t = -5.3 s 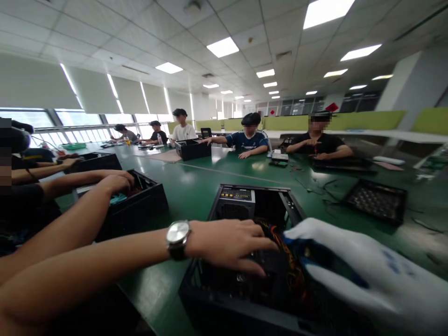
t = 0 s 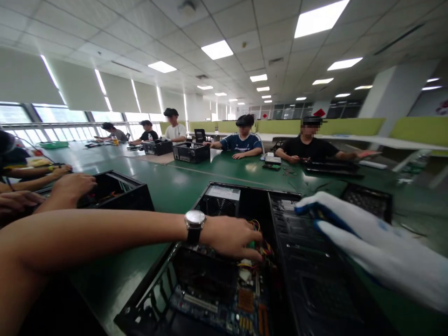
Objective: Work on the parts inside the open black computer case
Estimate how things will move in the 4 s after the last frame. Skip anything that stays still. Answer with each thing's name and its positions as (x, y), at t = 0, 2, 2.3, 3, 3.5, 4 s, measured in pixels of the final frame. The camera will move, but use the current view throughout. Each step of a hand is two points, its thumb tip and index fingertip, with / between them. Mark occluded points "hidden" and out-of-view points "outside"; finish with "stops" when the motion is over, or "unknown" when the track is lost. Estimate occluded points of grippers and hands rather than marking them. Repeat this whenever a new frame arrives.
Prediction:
open black computer case with long drive cage: (249, 271) (228, 232) (171, 200) (117, 212) stops
open black computer case with dark CPU fan: (192, 152) (192, 152) (192, 152) (192, 152) (192, 152) (237, 184)
left hand: (263, 264)/(260, 252) (209, 279)/(235, 264) (165, 202)/(174, 191) (208, 255)/(223, 240) (234, 215)/(241, 208) (234, 187)/(234, 182)

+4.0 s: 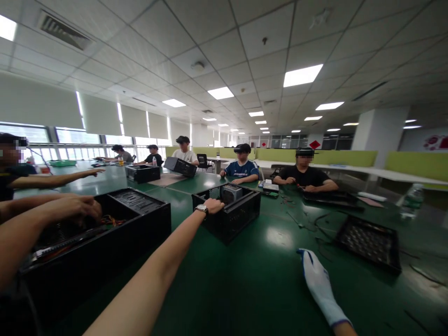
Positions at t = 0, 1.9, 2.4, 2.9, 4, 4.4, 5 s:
open black computer case with dark CPU fan: (227, 211) outside outside (143, 243) (90, 232) stops
left hand: (226, 214)/(226, 208) (208, 325)/(233, 277) unknown

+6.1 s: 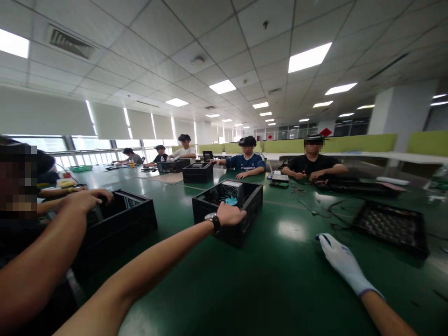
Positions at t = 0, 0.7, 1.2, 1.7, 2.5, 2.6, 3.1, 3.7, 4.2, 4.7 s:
open black computer case with turquoise fan: (230, 208) (234, 307) (223, 304) (214, 296) (201, 309) (181, 264) (156, 210) (126, 246) stops
open black computer case with yellow-labelled power supply: (198, 173) (198, 173) (198, 173) (198, 173) (198, 173) (198, 173) (198, 173) (236, 196) (240, 219) outside
left hand: (250, 220)/(244, 216) (225, 281)/(252, 264) (200, 281)/(244, 253) (212, 287)/(251, 250) outside/(256, 323) outside/(209, 302) (163, 282)/(180, 274) (242, 191)/(241, 186) (257, 224)/(249, 224) (236, 299)/(273, 292)
right hand: (321, 238)/(319, 238) (314, 240)/(301, 224) (237, 259)/(231, 249) (250, 241)/(243, 232) (297, 262)/(302, 252) (277, 244)/(283, 236) (193, 220)/(193, 213) (266, 320)/(253, 299) (321, 264)/(310, 245) (284, 283)/(262, 265)

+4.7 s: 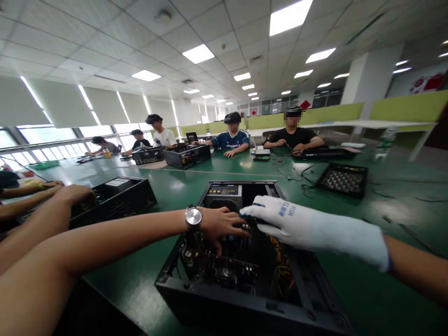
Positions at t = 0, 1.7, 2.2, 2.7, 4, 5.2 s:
open black computer case with yellow-labelled power supply: (242, 261) (225, 240) (184, 212) (112, 203) stops
left hand: (224, 246)/(251, 235) (238, 282)/(260, 242) (174, 226)/(193, 212) (215, 217)/(222, 207) (223, 222)/(234, 224) (191, 159)/(196, 160)

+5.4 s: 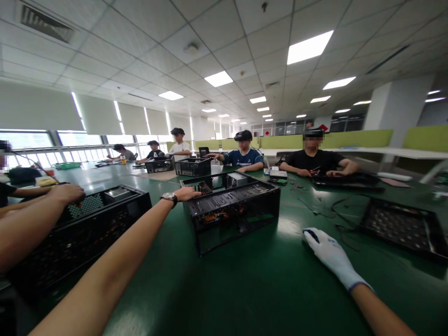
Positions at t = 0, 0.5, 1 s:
open black computer case with long drive cage: (231, 210) (232, 215) outside
left hand: (203, 184)/(201, 186) (203, 212)/(200, 217) unknown
right hand: (306, 232)/(306, 231) (316, 247)/(313, 244) (408, 248)/(348, 222)

